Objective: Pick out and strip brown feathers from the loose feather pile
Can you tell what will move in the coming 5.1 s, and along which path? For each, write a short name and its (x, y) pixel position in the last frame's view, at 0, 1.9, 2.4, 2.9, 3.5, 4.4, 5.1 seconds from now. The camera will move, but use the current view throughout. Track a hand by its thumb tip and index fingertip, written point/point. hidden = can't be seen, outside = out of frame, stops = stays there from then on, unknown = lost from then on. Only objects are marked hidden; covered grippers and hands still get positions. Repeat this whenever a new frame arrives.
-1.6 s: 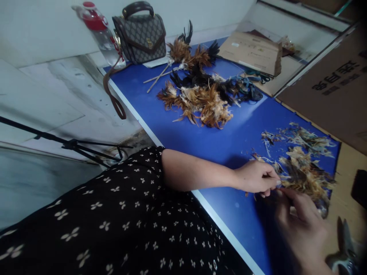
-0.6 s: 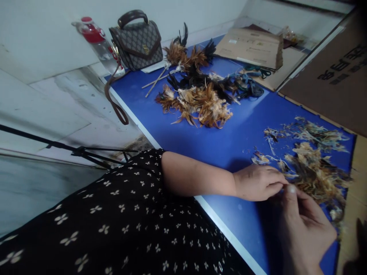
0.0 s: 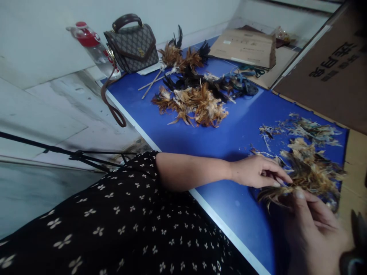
small tuft of brown feathers: (278, 194) (258, 209) (266, 207) (268, 207) (258, 205) (257, 209) (260, 205)
left hand: (279, 184)/(288, 185) (279, 206)/(270, 189) (286, 207)/(275, 187) (288, 207)/(275, 186) (279, 204)/(276, 194) (277, 211)/(275, 196) (277, 206)/(272, 192)

